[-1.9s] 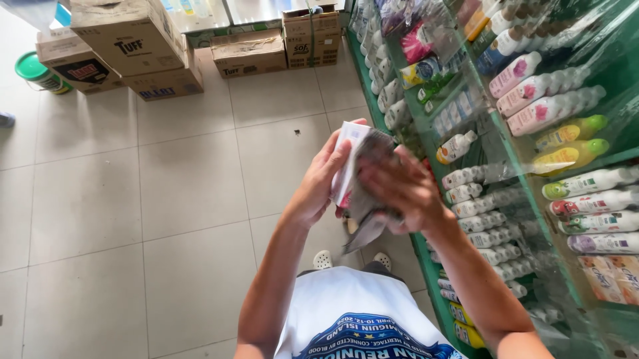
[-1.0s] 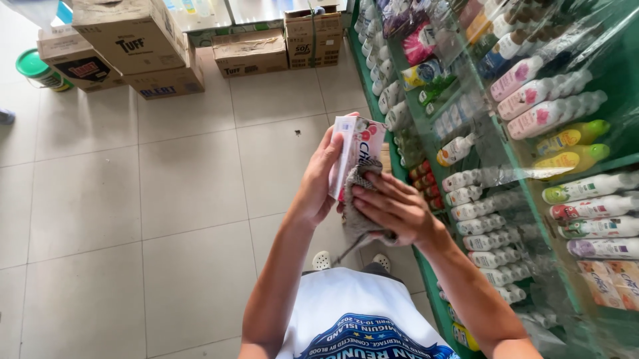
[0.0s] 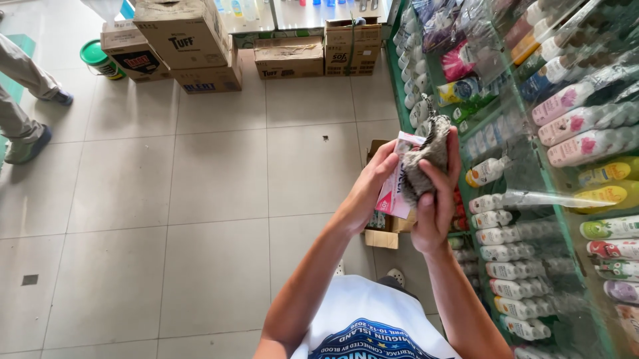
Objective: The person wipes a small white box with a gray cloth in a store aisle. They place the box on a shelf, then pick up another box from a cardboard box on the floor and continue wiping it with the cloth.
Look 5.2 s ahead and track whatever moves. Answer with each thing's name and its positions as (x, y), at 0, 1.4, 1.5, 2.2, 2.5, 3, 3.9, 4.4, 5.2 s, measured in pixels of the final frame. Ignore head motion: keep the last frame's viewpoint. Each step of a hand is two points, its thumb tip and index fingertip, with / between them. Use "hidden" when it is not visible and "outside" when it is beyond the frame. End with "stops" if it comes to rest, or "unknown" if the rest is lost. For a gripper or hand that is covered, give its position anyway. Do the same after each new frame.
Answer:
pink and white Check soap box: (401, 176) (391, 168) (397, 169) (390, 141) (375, 138) (381, 136) (403, 175) (394, 173) (391, 173)
gray cloth: (425, 162) (407, 164) (420, 156) (384, 171) (383, 181) (383, 177) (433, 160) (423, 158) (423, 159)
left hand: (397, 155)/(408, 138) (396, 160)/(408, 138) (395, 154)/(411, 136) (381, 144)/(399, 128) (359, 143)/(385, 142) (371, 149)/(392, 133) (419, 180)/(418, 136) (418, 175)/(411, 120) (411, 173)/(404, 119)
right hand: (427, 196)/(419, 159) (410, 200)/(409, 149) (420, 191)/(426, 142) (382, 216)/(379, 168) (374, 228)/(378, 180) (376, 224)/(375, 179) (453, 177)/(430, 148) (446, 188)/(420, 155) (449, 182)/(418, 153)

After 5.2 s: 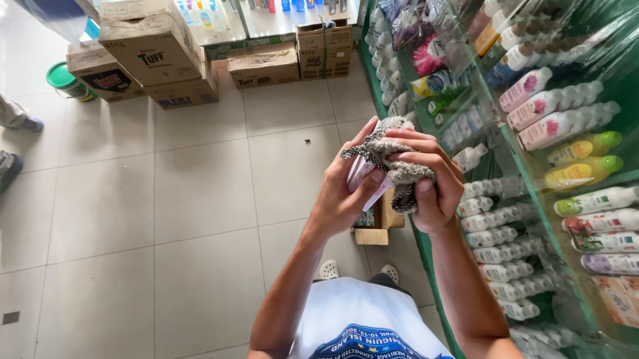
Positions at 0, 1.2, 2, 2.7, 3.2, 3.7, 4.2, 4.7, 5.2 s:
pink and white Check soap box: (369, 176) (354, 174) (370, 199) (372, 194) (353, 177) (359, 177) (391, 179) (390, 193) (367, 174)
gray cloth: (397, 160) (381, 184) (399, 164) (399, 182) (376, 163) (387, 163) (413, 168) (407, 208) (414, 204)
left hand: (388, 174)/(377, 121) (358, 165)/(355, 147) (364, 183)/(355, 163) (365, 177)/(366, 153) (388, 193)/(334, 138) (351, 181)/(352, 135) (383, 182)/(375, 134) (418, 222)/(376, 188) (381, 181)/(338, 158)
right hand: (423, 180)/(393, 154) (382, 207)/(386, 168) (405, 198)/(408, 154) (397, 207)/(411, 178) (399, 192)/(391, 144) (394, 198)/(398, 141) (428, 190)/(416, 166) (423, 202)/(405, 184) (403, 205)/(414, 189)

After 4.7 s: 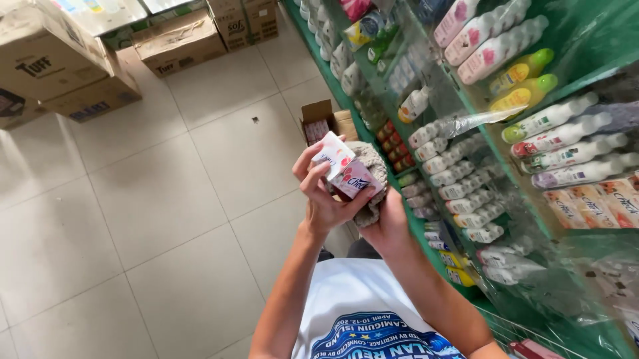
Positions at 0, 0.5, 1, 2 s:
pink and white Check soap box: (344, 168) (315, 152) (338, 152) (611, 324)
gray cloth: (367, 177) (373, 173) (391, 156) outside
left hand: (380, 190)/(327, 166) (331, 158)/(280, 141) (319, 152)/(314, 127) (601, 288)/(594, 274)
right hand: (382, 168)/(361, 153) (362, 176)/(370, 156) (406, 161)/(406, 146) (578, 350)/outside

